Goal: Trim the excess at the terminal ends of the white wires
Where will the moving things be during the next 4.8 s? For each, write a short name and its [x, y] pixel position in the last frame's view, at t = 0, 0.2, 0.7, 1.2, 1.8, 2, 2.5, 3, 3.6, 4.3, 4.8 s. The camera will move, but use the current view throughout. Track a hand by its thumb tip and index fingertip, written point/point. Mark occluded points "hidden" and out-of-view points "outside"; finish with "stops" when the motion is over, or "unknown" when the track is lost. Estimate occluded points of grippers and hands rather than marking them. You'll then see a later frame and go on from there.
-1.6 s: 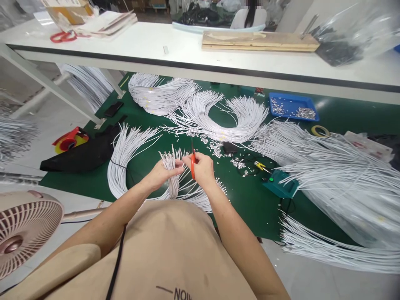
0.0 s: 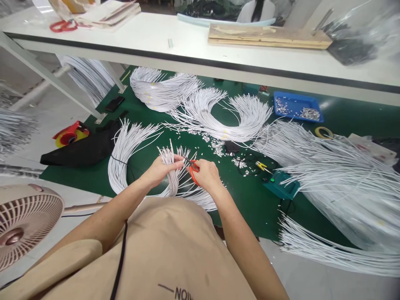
red-handled scissors: [193, 168] [193, 169] [193, 170] [200, 162] [203, 162] [199, 164] [192, 161] [198, 167] [194, 168] stops
right hand: [188, 167]/[194, 173] [188, 168]/[195, 175] [189, 168]/[194, 174] [190, 159]/[188, 159] [196, 152]/[191, 157] [190, 159]/[188, 162] [188, 157]/[185, 158] [191, 162]/[189, 161] [193, 164]/[192, 167] [191, 166]/[195, 171] [189, 169]/[194, 172]

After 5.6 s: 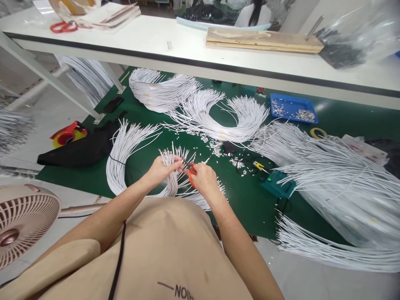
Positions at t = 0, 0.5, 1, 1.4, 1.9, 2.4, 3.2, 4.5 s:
red-handled scissors: [190, 170] [200, 164] [200, 164] [202, 163] [202, 163] [206, 165] [195, 158] [185, 160]
bundle of white wires with black tie: [171, 180] [172, 180] [172, 180] [172, 180] [172, 180] [173, 179] [178, 180] [163, 165]
left hand: [183, 162]/[183, 161] [185, 164]/[183, 162] [186, 164]/[185, 160] [184, 164]/[183, 153] [184, 164]/[183, 152] [183, 165]/[182, 154] [188, 164]/[186, 156] [173, 149]/[177, 145]
right hand: [186, 169]/[193, 175] [190, 160]/[189, 161] [189, 160]/[187, 159] [192, 156]/[189, 159] [195, 157]/[193, 156] [200, 159]/[198, 162] [186, 155]/[185, 159] [183, 159]/[187, 165]

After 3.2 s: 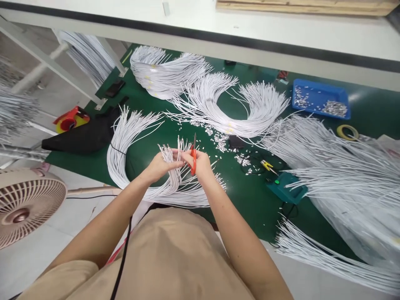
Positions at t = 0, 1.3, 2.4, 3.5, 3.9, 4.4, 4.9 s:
red-handled scissors: [193, 157] [184, 156] [181, 164] [178, 165] [185, 167] [192, 158] [196, 157]
bundle of white wires with black tie: [173, 179] [158, 161] [160, 173] [154, 181] [157, 179] [164, 174] [167, 173]
left hand: [184, 163]/[184, 153] [169, 145]/[175, 139] [171, 156]/[174, 152] [164, 160]/[168, 155] [168, 156]/[171, 158] [176, 157]/[177, 154] [178, 155]/[179, 156]
right hand: [183, 152]/[182, 156] [181, 155]/[186, 161] [177, 161]/[182, 164] [174, 165]/[183, 171] [180, 163]/[185, 167] [179, 151]/[179, 152] [188, 151]/[187, 151]

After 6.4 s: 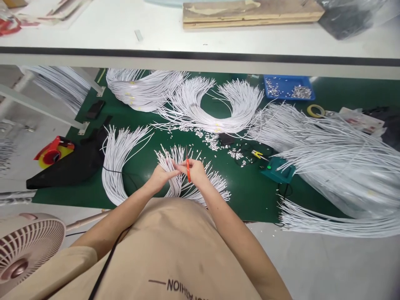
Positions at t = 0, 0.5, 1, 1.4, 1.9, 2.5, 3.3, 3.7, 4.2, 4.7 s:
red-handled scissors: [188, 167] [188, 168] [186, 174] [187, 174] [187, 176] [192, 170] [193, 170] [192, 170] [191, 171] [186, 178]
right hand: [176, 166]/[179, 166] [180, 164]/[181, 165] [184, 173]/[190, 177] [187, 175]/[191, 178] [185, 175]/[189, 177] [180, 166]/[180, 167] [181, 167]/[181, 168] [182, 167]/[183, 170] [183, 167]/[183, 169] [184, 177]/[186, 181]

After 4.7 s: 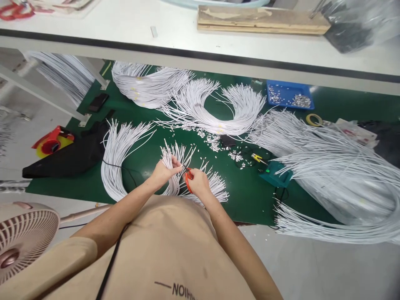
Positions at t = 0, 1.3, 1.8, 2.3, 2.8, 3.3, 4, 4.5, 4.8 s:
red-handled scissors: [188, 176] [195, 170] [195, 169] [196, 166] [189, 174] [191, 174] [200, 171] [196, 161] [186, 160]
right hand: [186, 175]/[188, 179] [184, 165]/[183, 165] [187, 165]/[186, 167] [187, 160]/[184, 163] [190, 174]/[192, 176] [194, 173]/[196, 176] [191, 164]/[193, 166] [189, 155]/[187, 154] [177, 156]/[178, 158]

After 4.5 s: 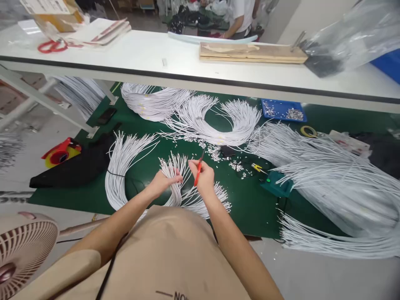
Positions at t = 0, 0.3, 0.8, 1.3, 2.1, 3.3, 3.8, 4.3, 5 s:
red-handled scissors: [199, 169] [190, 169] [189, 176] [188, 178] [195, 172] [195, 164] [192, 169] [193, 179] [188, 178]
left hand: [183, 177]/[179, 175] [181, 174]/[175, 174] [182, 172]/[181, 168] [181, 173]/[180, 171] [182, 174]/[180, 169] [186, 175]/[186, 170] [178, 171]/[180, 163] [180, 173]/[181, 169] [182, 173]/[181, 170]
right hand: [192, 164]/[190, 163] [181, 164]/[181, 167] [187, 176]/[191, 179] [186, 178]/[191, 182] [185, 170]/[184, 170] [187, 158]/[187, 155] [177, 164]/[179, 164] [186, 176]/[188, 177] [188, 178]/[191, 181]

